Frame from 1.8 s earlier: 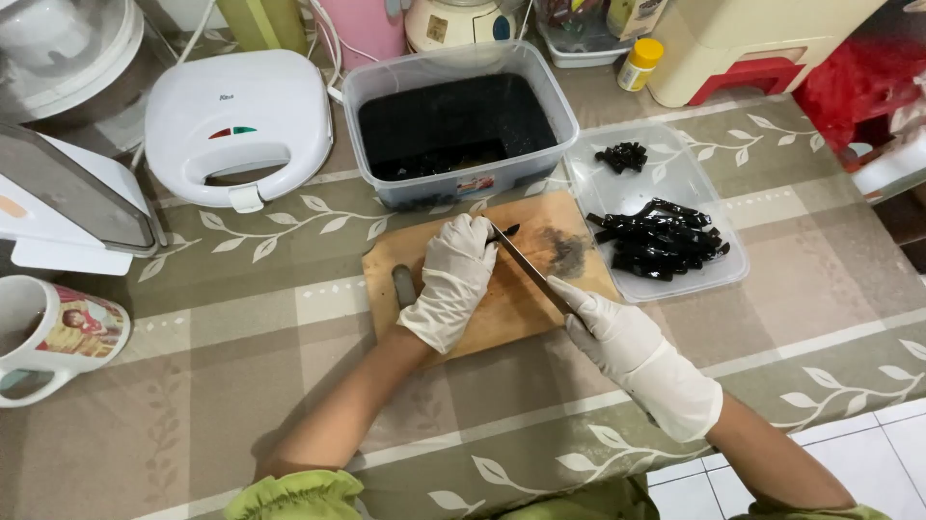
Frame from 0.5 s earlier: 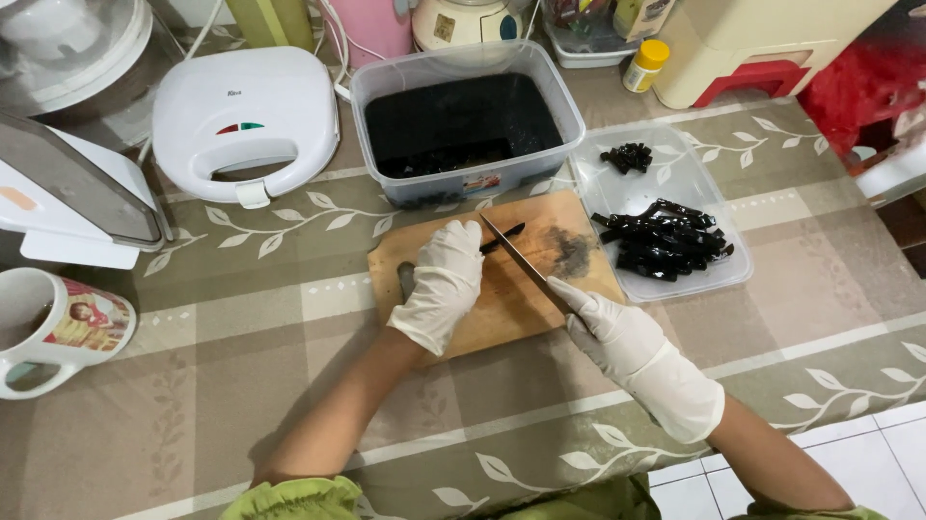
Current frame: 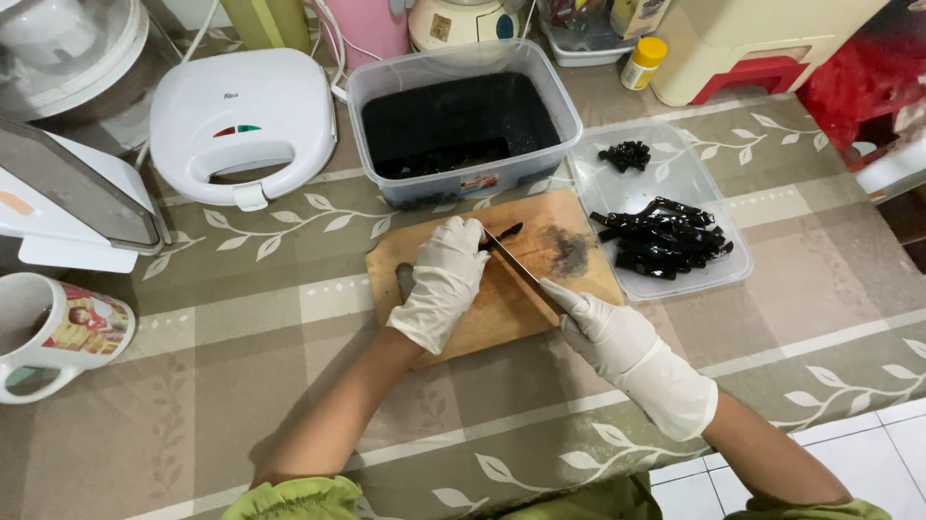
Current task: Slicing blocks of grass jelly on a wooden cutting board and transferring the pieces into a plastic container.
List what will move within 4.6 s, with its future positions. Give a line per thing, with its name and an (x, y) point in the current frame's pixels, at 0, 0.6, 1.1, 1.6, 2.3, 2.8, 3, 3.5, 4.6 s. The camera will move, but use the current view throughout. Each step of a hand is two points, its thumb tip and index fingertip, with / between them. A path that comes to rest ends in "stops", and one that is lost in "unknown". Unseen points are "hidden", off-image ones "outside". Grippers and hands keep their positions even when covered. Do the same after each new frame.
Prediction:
steel kitchen knife: (550, 299) (541, 290) (542, 293) (547, 292) (533, 300) (530, 297) (533, 302) (517, 287) (489, 291)
left hand: (486, 256)/(476, 244) (460, 244)/(458, 234) (487, 251)/(480, 242) (473, 262)/(469, 247) (477, 257)/(471, 252) (482, 255)/(474, 252) (481, 256)/(473, 252) (470, 221)/(458, 205) (471, 247)/(470, 225)
right hand: (563, 323)/(544, 283) (560, 319)/(544, 280) (563, 322)/(544, 280) (566, 323)/(546, 282) (553, 327)/(536, 288) (544, 317)/(525, 279) (552, 329)/(535, 292) (558, 308)/(535, 285) (509, 294)/(496, 267)

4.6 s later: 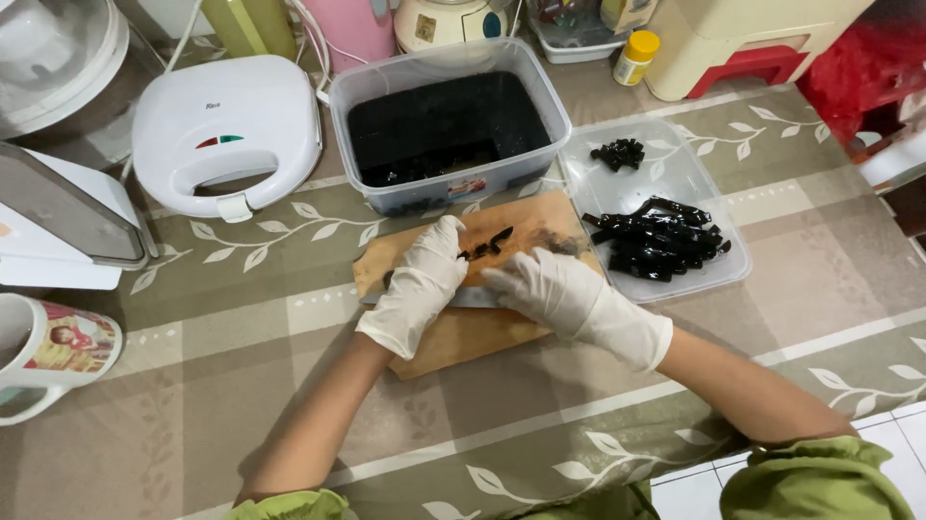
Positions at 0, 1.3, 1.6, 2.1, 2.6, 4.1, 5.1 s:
thin black grass jelly strip: (489, 244) (526, 244) (596, 200) (620, 154) hidden hidden hidden
left hand: (463, 253)/(461, 230) (521, 249)/(525, 220) (600, 201)/(598, 181) (608, 161)/(611, 151) (600, 196)/(604, 178) (481, 240)/(468, 237) (479, 236)/(470, 231)
right hand: (501, 300)/(487, 274) (619, 173)/(622, 165) (625, 171)/(624, 161) (632, 168)/(625, 158) (617, 160)/(614, 147) (505, 253)/(517, 235) (541, 220)/(551, 205)

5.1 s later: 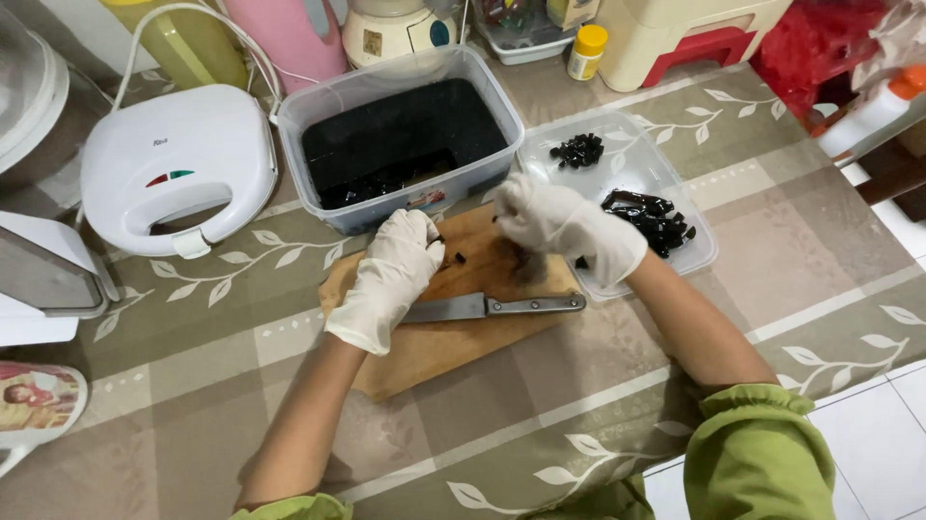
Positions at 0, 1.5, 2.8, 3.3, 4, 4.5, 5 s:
left hand: (443, 245)/(434, 241) (575, 193)/(563, 184) (468, 247)/(481, 242) (571, 167)/(576, 148) (633, 188)/(636, 176) (635, 200)/(634, 183) (651, 199)/(646, 185)
right hand: (502, 224)/(511, 208) (621, 138)/(614, 137) (654, 201)/(638, 195) (676, 194)/(670, 180) stops

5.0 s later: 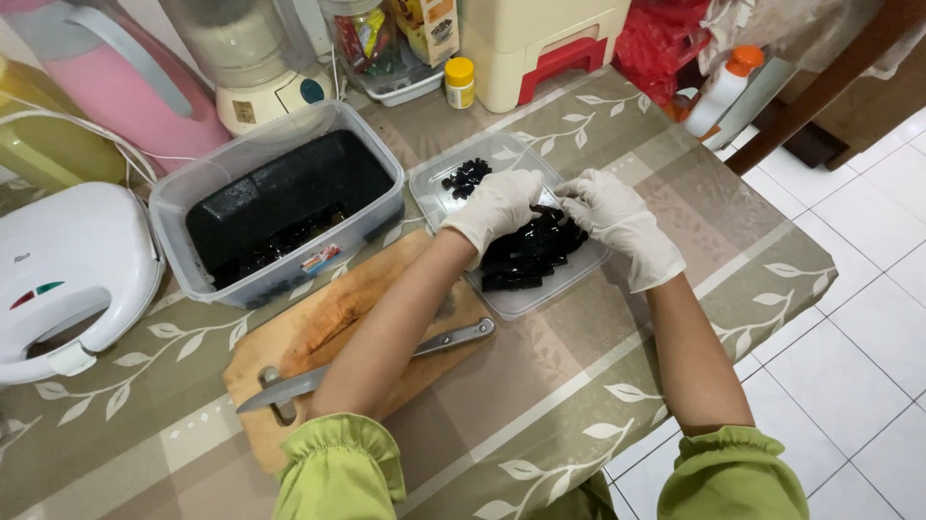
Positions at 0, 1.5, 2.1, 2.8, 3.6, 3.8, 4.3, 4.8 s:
steel kitchen knife: (422, 347) (422, 347) (422, 347) (422, 347) (387, 343) (421, 308) (468, 304) (475, 323)
thick black grass jelly strip: (538, 212) (345, 319) (334, 328) (330, 331) (317, 335) (317, 335) (356, 308) (366, 297)
left hand: (538, 210)/(531, 198) (353, 322)/(352, 309) (336, 337)/(335, 326) (315, 340)/(314, 338) (312, 310)/(290, 302) (300, 307)/(281, 303) (354, 321)/(349, 307) (370, 302)/(357, 296)
right hand: (564, 204)/(559, 192) (365, 313)/(361, 302) (353, 309)/(349, 299) (361, 294)/(358, 284) (398, 352)/(366, 338) (419, 336)/(410, 324) (451, 342)/(447, 327) (449, 353)/(446, 334)

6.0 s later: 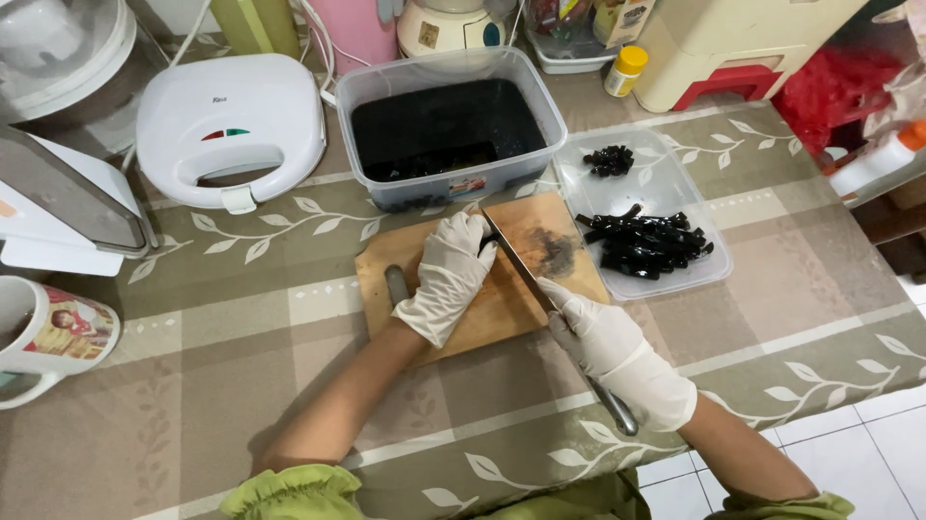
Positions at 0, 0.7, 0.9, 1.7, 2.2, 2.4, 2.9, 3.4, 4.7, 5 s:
steel kitchen knife: (556, 313) (545, 305) (552, 316) (553, 321) (544, 312) (551, 319) (546, 325) (537, 317) (530, 321) (531, 322)
left hand: (492, 247)/(482, 236) (491, 248)/(482, 236) (488, 248)/(480, 236) (484, 250)/(474, 239) (484, 249)/(473, 241) (478, 258)/(465, 249) (478, 252)/(467, 244) (479, 256)/(464, 248) (470, 257)/(460, 250) (458, 244)/(450, 246)
right hand: (555, 326)/(540, 283) (543, 305)/(528, 268) (554, 318)/(537, 278) (553, 329)/(538, 290) (543, 316)/(528, 278) (551, 326)/(534, 285) (546, 331)/(531, 290) (536, 320)/(523, 282) (528, 323)/(516, 287) (529, 325)/(516, 290)

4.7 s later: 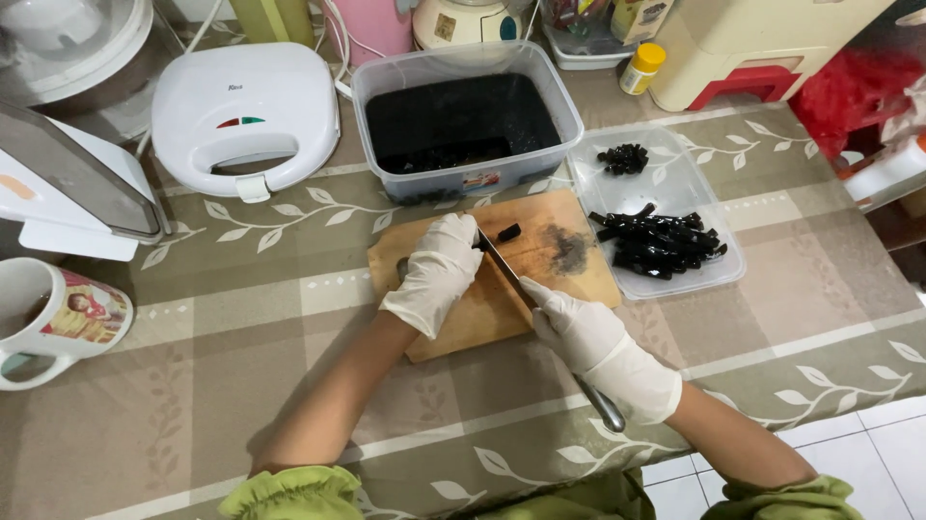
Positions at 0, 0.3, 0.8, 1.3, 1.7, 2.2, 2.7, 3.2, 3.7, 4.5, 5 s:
steel kitchen knife: (540, 315) (541, 316) (548, 321) (538, 322) (539, 322) (534, 327) (524, 318) (539, 326) (494, 283) stops
left hand: (481, 249)/(471, 242) (469, 237)/(461, 238) (472, 255)/(464, 242) (473, 255)/(462, 244) (466, 258)/(456, 245) (464, 258)/(453, 249) (466, 258)/(454, 251) (465, 257)/(454, 250) (464, 249)/(457, 225) (470, 253)/(466, 236) (463, 247)/(460, 225)
right hand: (538, 317)/(526, 281) (538, 319)/(527, 284) (554, 329)/(539, 291) (538, 325)/(526, 293) (539, 324)/(525, 289) (530, 329)/(512, 287) (523, 321)/(508, 281) (541, 333)/(525, 295) (536, 294)/(498, 275) (515, 294)/(498, 284) (521, 245)/(513, 215)

